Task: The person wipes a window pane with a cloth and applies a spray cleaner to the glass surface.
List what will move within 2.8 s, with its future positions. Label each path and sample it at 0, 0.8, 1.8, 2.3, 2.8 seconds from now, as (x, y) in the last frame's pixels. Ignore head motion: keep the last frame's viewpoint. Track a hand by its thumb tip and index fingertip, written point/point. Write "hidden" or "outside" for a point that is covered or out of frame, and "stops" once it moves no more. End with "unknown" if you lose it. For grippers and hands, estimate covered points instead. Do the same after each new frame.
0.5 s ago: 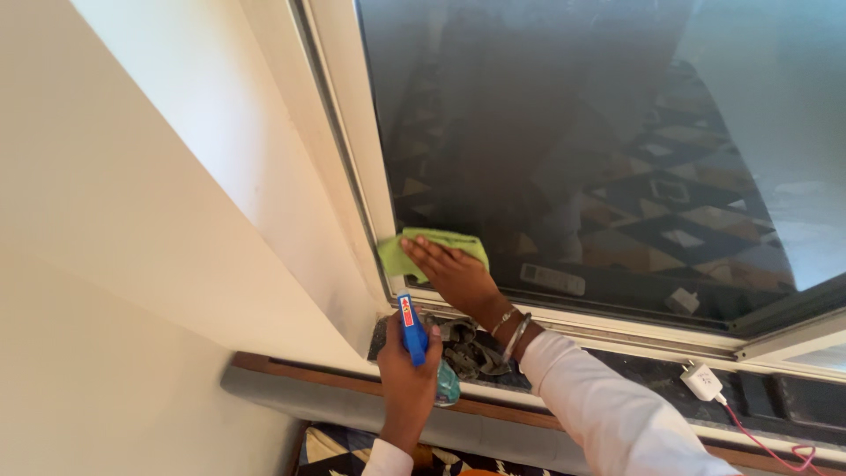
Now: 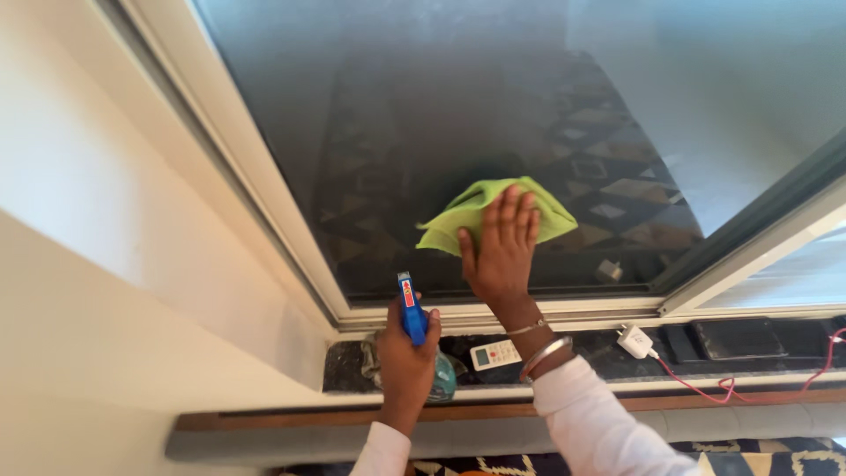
green cleaning cloth: (494, 214) (555, 225) (703, 232) (653, 258) (650, 205)
spray bottle with blue trigger head: (422, 338) (485, 337) (563, 327) (552, 331) (548, 323)
left hand: (435, 313)/(418, 300) (502, 316)/(484, 299) (584, 310)/(561, 288) (576, 314)/(550, 293) (573, 306)/(547, 285)
right hand: (463, 237)/(493, 203) (523, 248)/(568, 211) (705, 228)/(745, 223) (680, 249)/(689, 250) (624, 215)/(649, 198)

